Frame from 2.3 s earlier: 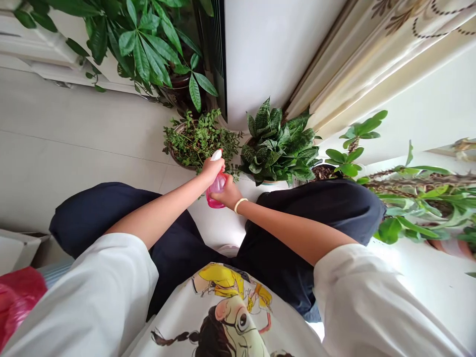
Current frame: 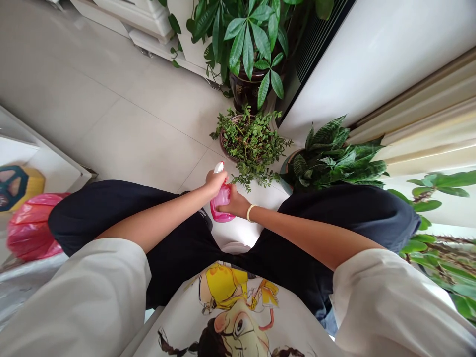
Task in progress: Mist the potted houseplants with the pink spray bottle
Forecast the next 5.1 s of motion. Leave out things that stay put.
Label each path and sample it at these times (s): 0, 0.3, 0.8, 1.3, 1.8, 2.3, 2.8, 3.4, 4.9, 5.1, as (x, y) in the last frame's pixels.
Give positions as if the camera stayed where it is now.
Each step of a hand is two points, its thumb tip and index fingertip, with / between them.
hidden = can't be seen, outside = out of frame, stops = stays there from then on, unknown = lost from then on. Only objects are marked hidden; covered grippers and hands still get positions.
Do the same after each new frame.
pink spray bottle: (221, 197) (225, 220) (233, 211) (242, 209) (239, 207) (229, 202) (227, 205) (230, 175) (220, 180) (223, 179)
left hand: (226, 177)/(226, 176) (234, 196)/(233, 195) (247, 193)/(247, 191) (258, 192)/(258, 190) (253, 188)/(254, 188) (239, 182)/(239, 181) unknown
right hand: (216, 210)/(225, 188) (218, 229)/(230, 207) (225, 221)/(239, 204) (235, 215)/(250, 200) (230, 214)/(245, 199) (220, 215)/(233, 194) (218, 216)/(233, 198) (233, 179)/(237, 169) (226, 196)/(235, 181) (220, 198)/(232, 173)

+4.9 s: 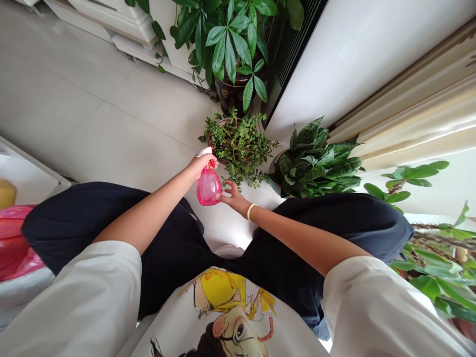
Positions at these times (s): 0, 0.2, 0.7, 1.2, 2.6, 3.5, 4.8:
pink spray bottle: (208, 181) (211, 180) (204, 173) (202, 165) (216, 165) (215, 181) (229, 167)
left hand: (216, 159)/(214, 158) (217, 160)/(215, 157) (207, 149)/(206, 148) (202, 143)/(201, 139) (217, 141)/(219, 134) (221, 160)/(222, 158) unknown
right hand: (214, 197)/(224, 182) (208, 199)/(220, 174) (200, 190)/(213, 171) (199, 183)/(210, 162) (211, 183)/(223, 162) (211, 196)/(221, 182) (228, 162)/(230, 165)

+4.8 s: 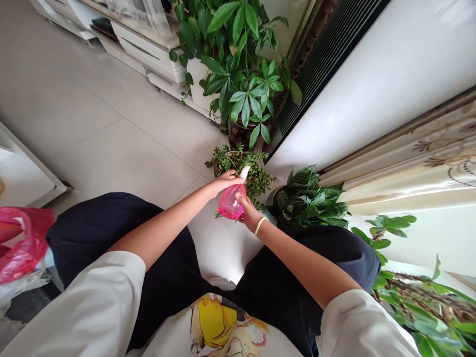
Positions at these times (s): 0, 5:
pink spray bottle: (234, 196) (258, 118)
right hand: (234, 192)/(234, 194) (263, 116)/(263, 108)

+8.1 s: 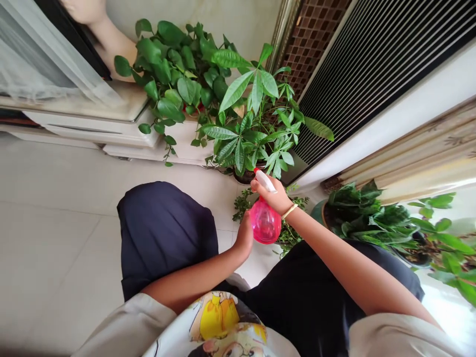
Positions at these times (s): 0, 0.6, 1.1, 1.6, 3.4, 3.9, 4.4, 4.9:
pink spray bottle: (265, 211) (270, 216) (271, 223) (276, 226) (282, 218) (296, 215) (310, 200) (304, 189)
left hand: (247, 211)/(256, 207) (252, 215)/(260, 210) (254, 219)/(262, 218) (258, 222)/(267, 222) unknown
right hand: (250, 181)/(256, 189) (258, 186)/(262, 195) (264, 191)/(265, 198) (264, 194)/(269, 203) (275, 184)/(278, 194) (305, 181)/(298, 183) (321, 170)/(310, 153) (312, 151)/(309, 156)

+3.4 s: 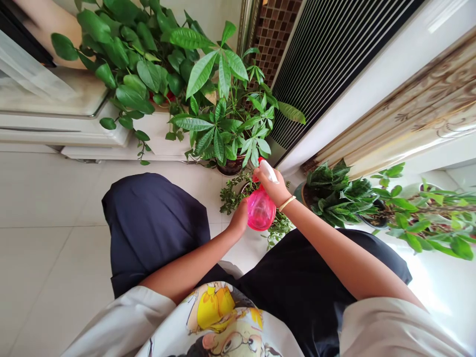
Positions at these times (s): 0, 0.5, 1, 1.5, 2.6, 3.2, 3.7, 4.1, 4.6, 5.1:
pink spray bottle: (262, 201) (275, 196) (285, 180) (279, 171) (282, 174) (270, 178) (268, 178) (267, 185) stops
right hand: (253, 169)/(257, 179) (278, 162)/(274, 165) (290, 148)/(281, 134) (282, 132)/(281, 138) (279, 134)/(279, 142) (265, 142)/(266, 151) (267, 142)/(266, 153) (257, 150)/(254, 158) (257, 150)/(258, 158) (262, 150)/(265, 158)

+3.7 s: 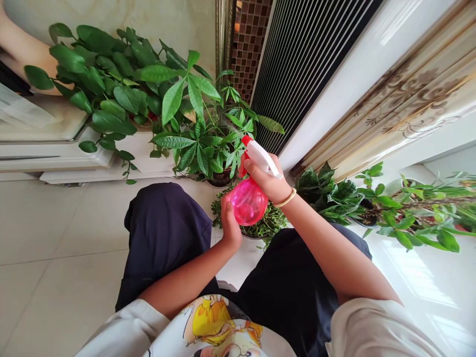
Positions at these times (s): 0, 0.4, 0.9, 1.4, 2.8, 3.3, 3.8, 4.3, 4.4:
pink spray bottle: (249, 192) (250, 199) (249, 199) (251, 197) (256, 186) stops
left hand: (228, 198)/(236, 193) (231, 207)/(237, 199) (228, 203)/(236, 197) (229, 201)/(238, 195) (232, 185)/(244, 182) (234, 184)/(245, 182) (236, 184)/(249, 182) stops
right hand: (239, 160)/(242, 170) (231, 168)/(231, 174) (233, 167)/(236, 174) (238, 166)/(244, 173) (251, 150)/(251, 159) (255, 147)/(251, 154) stops

